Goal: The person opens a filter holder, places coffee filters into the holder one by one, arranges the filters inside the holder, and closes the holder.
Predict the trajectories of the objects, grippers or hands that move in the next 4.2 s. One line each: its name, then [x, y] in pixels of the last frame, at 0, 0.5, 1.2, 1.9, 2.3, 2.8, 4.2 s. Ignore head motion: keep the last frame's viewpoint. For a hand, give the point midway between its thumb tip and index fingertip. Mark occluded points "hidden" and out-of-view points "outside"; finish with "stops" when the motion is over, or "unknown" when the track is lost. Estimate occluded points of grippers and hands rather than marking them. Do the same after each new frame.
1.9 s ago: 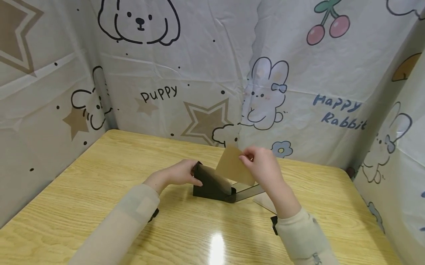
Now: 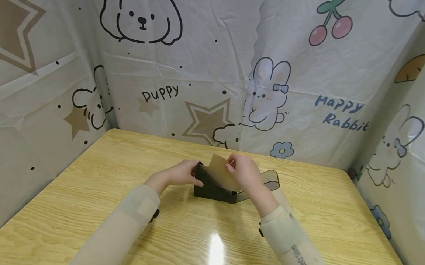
brown paper coffee filter: [222, 172] [217, 174] [211, 172] [209, 172] hidden hidden hidden
right hand: [222, 164] [218, 168] [213, 170] [210, 173] [217, 167] [274, 161] [279, 189]

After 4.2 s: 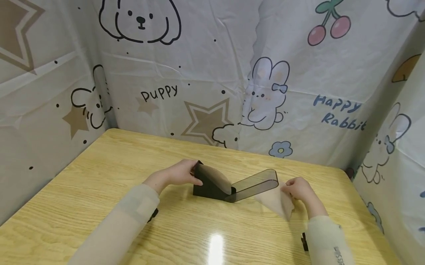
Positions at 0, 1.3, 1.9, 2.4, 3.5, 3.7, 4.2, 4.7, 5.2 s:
brown paper coffee filter: [276, 199] [288, 176] [289, 165] [284, 154] [252, 150] [246, 154] [235, 159] [230, 163] [224, 168]
right hand: [278, 188] [288, 170] [292, 159] [290, 149] [259, 145] [253, 148] [241, 153] [235, 157] [228, 161]

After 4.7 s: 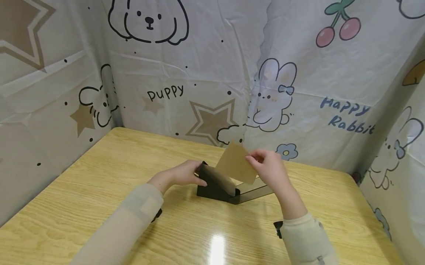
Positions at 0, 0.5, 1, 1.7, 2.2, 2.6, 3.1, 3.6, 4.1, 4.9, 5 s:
brown paper coffee filter: [236, 164] [229, 169] [225, 172] [221, 174] [219, 176] [218, 176] [216, 175] [216, 175] hidden hidden hidden
right hand: [241, 158] [233, 162] [227, 164] [221, 169] [219, 172] [217, 174] [216, 176] [215, 178] [232, 171] [258, 174] [258, 173]

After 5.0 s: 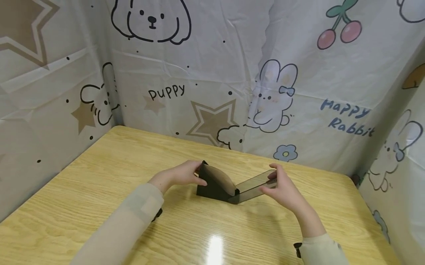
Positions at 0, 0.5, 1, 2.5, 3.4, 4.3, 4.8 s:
black filter holder with translucent lid: [216, 187] [216, 187] [217, 187] [239, 184] stops
left hand: [205, 177] [206, 176] [203, 172] [228, 174] stops
right hand: [258, 173] [250, 173] [232, 176] [242, 172] [241, 173] [238, 173] [236, 173]

